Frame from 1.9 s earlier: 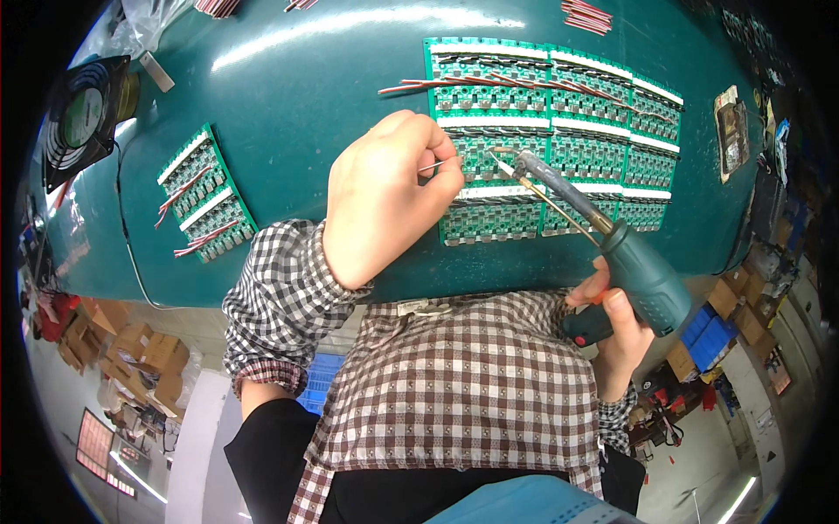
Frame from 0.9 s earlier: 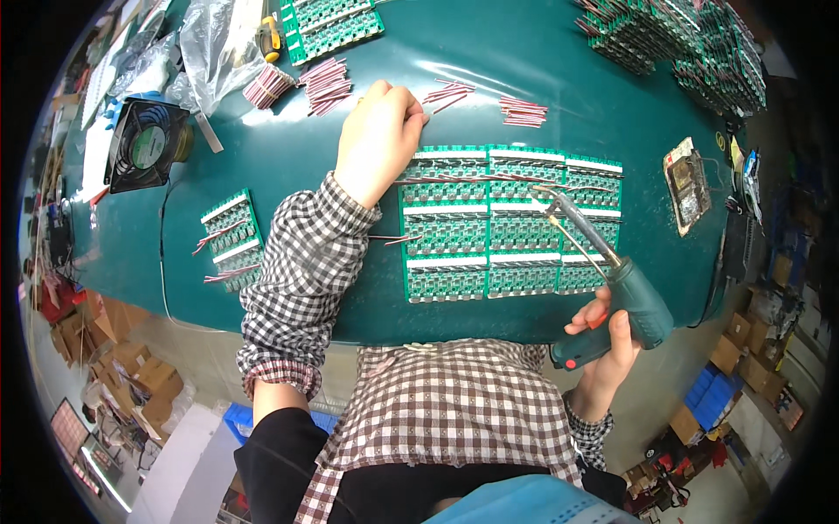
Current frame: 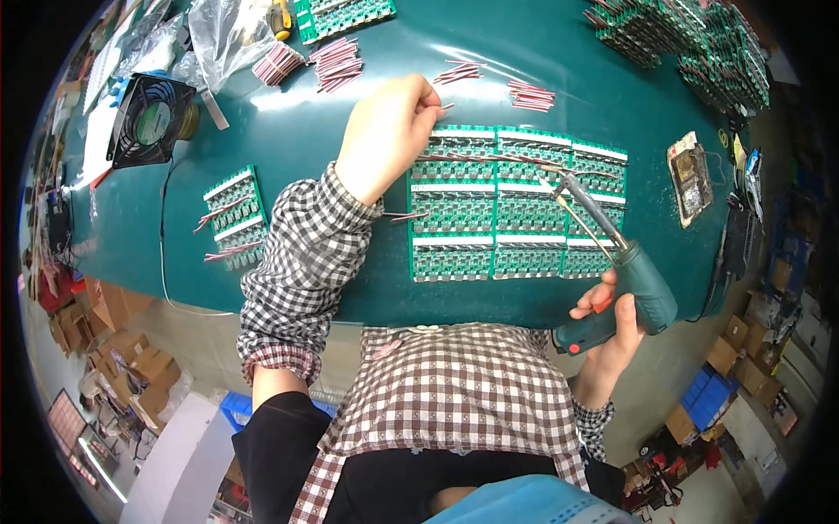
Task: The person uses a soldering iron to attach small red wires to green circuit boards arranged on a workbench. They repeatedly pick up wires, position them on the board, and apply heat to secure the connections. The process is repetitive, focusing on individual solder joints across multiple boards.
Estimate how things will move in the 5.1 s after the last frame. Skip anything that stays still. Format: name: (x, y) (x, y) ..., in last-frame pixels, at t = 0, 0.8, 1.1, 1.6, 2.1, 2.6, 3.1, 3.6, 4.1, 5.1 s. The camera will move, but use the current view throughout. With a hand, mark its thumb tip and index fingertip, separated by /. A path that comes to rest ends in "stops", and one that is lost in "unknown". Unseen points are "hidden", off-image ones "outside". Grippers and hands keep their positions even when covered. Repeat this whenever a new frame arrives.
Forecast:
teal soldering gun: (631, 258) (626, 262) (623, 268) (608, 275) (591, 277) (585, 278) (570, 279) (563, 281) (558, 279) (554, 278)
short red and white wire: (439, 107) (425, 97) (437, 198) (428, 215) (432, 213) (438, 215) stops
left hand: (435, 108)/(428, 102) (422, 94)/(414, 88) (435, 190)/(437, 184) (435, 212)/(432, 207) stops
right hand: (632, 291)/(610, 270) (624, 294)/(603, 274) (620, 303)/(604, 278) (606, 312)/(590, 285) (585, 313)/(578, 283) (573, 317)/(571, 288) (557, 317)/(559, 290) (545, 320)/(552, 292) (542, 320)/(550, 291) (534, 321)/(542, 298)

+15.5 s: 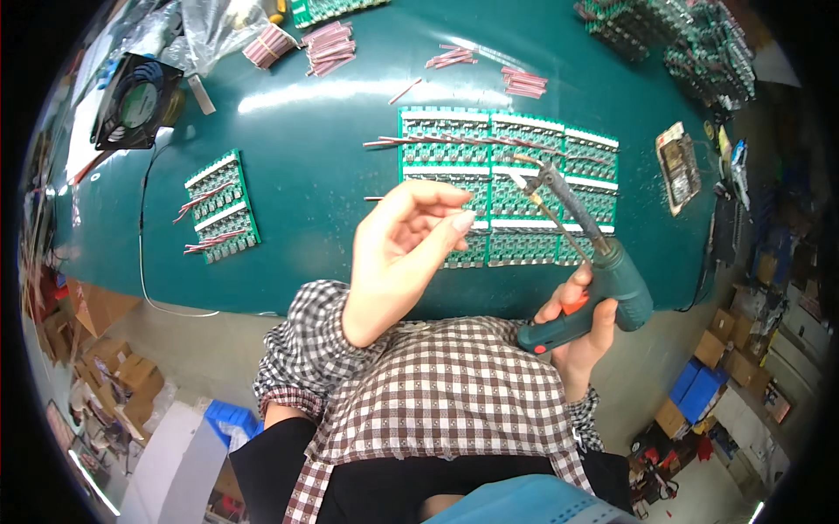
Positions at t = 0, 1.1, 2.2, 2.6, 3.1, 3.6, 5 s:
teal soldering gun: (611, 259) (597, 309) (636, 281) (629, 261) (615, 279) (589, 281) (564, 272)
short red and white wire: (405, 90) (405, 90) (426, 78) (434, 170) (436, 194) (440, 199) (445, 194)
left hand: (462, 220)/(460, 194) (512, 229)/(519, 220) (421, 77)/(408, 77) (426, 162)/(422, 160) (431, 193)/(431, 190) (440, 196)/(439, 195) (442, 191)/(442, 190)
right hand: (616, 305)/(578, 272) (587, 336)/(571, 303) (631, 311)/(611, 281) (624, 300)/(602, 267) (603, 321)/(589, 277) (575, 318)/(567, 284) (551, 305)/(551, 278)

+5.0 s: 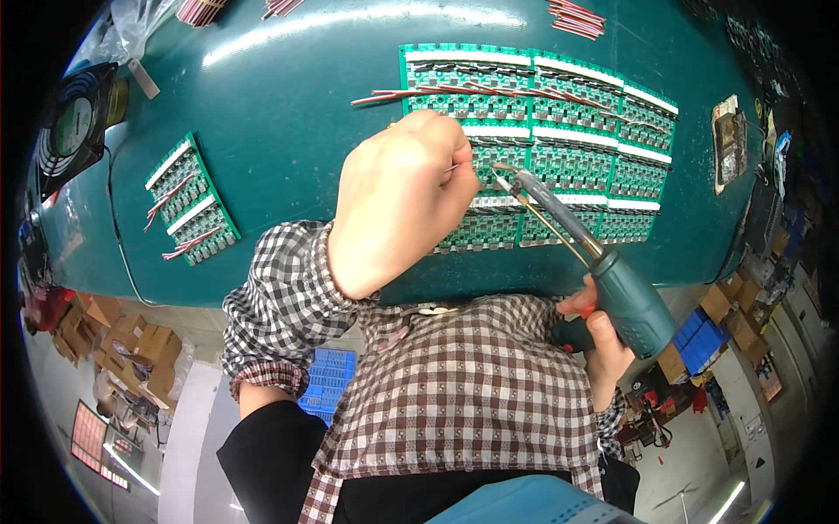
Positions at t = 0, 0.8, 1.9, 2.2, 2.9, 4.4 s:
right hand: (594, 318)/(591, 272) (581, 314)/(585, 270) (574, 311)/(582, 273) (582, 313)/(590, 271) (583, 318)/(588, 273) (568, 315)/(578, 286)

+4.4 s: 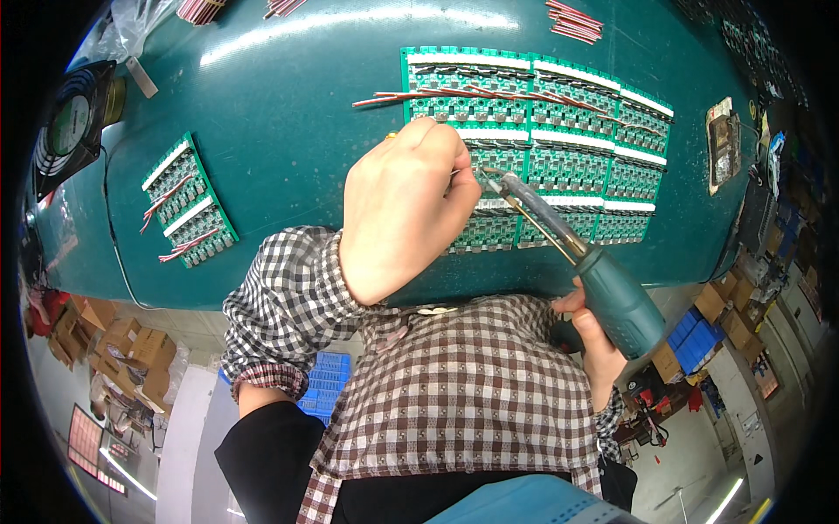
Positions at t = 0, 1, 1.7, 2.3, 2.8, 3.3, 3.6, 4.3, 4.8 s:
teal soldering gun: (594, 266) (596, 269) (595, 268) (592, 268) (596, 270) (611, 271) (665, 246) (707, 234) (722, 275)
right hand: (568, 314)/(578, 286) (573, 316)/(581, 277) (572, 315)/(579, 277) (568, 317)/(576, 294) (567, 317)/(576, 296) (595, 320)/(593, 279) (670, 284)/(635, 252) (719, 254)/(693, 232) (730, 288)/(710, 266)

